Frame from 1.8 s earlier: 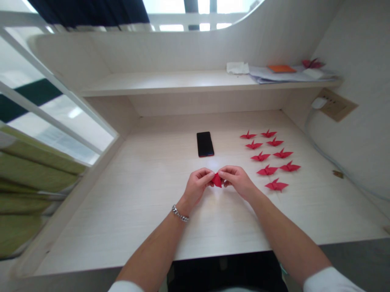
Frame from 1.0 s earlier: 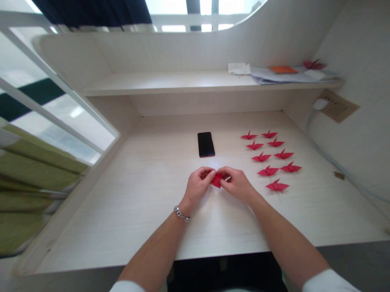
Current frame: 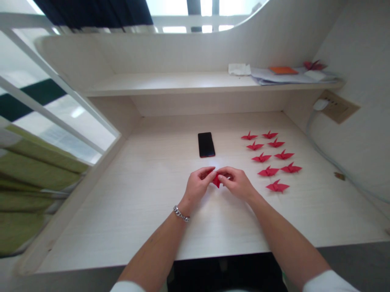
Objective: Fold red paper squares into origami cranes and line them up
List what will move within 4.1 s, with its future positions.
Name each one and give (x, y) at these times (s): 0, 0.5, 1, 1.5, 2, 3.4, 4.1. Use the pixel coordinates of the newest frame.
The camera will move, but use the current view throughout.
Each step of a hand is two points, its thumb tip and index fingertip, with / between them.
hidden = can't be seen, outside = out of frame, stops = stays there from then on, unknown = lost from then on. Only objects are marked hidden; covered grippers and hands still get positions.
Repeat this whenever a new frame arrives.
partly folded red origami paper: (217, 180) (217, 180) (217, 180) (218, 178) (222, 175) (224, 178) (224, 177)
left hand: (216, 173)/(216, 168) (215, 174)/(215, 168) (217, 174)/(217, 170) (215, 175)/(215, 165) (214, 173)/(215, 169) (218, 182)/(220, 176) (217, 178)/(218, 169)

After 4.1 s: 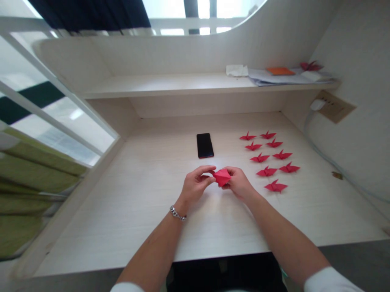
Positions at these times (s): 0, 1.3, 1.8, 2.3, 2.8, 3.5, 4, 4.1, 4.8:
partly folded red origami paper: (222, 178) (217, 178) (213, 178) (213, 181) stops

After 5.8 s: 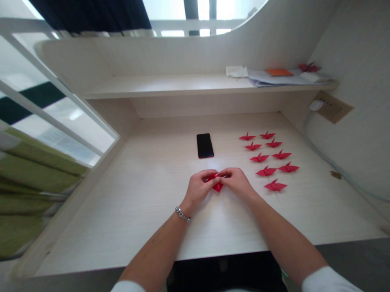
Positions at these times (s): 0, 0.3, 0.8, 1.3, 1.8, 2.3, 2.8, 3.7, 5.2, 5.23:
left hand: (219, 180)/(219, 173) (217, 177)/(217, 175) (216, 177)/(218, 172) (215, 176)/(215, 174) (214, 172)/(216, 176) (217, 178)/(216, 173) (214, 176)/(214, 172) (215, 178)/(216, 176) (219, 184)/(219, 185) (219, 184)/(219, 185)

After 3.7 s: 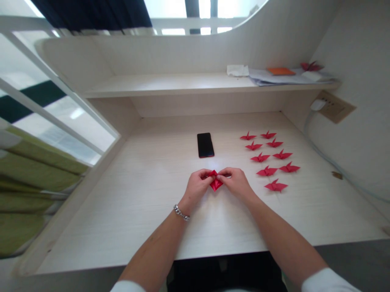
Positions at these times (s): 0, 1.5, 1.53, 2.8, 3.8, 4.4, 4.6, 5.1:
left hand: (216, 178)/(216, 175) (219, 183)/(219, 184) (219, 183)/(219, 184) (216, 177)/(216, 177) (214, 179)/(216, 171) (215, 177)/(217, 171) stops

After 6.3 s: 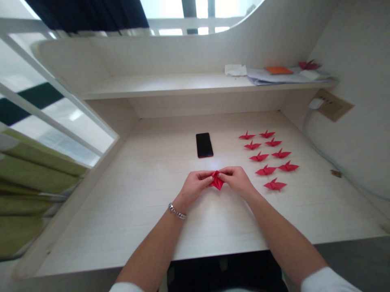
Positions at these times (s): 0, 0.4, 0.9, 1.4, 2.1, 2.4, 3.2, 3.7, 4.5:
left hand: (215, 178)/(218, 173) (216, 177)/(218, 174) (217, 181)/(219, 181) (220, 180)/(219, 185) (218, 181)/(218, 185) (219, 183)/(219, 185) (218, 177)/(219, 179) (213, 173)/(212, 170) (219, 177)/(215, 168)

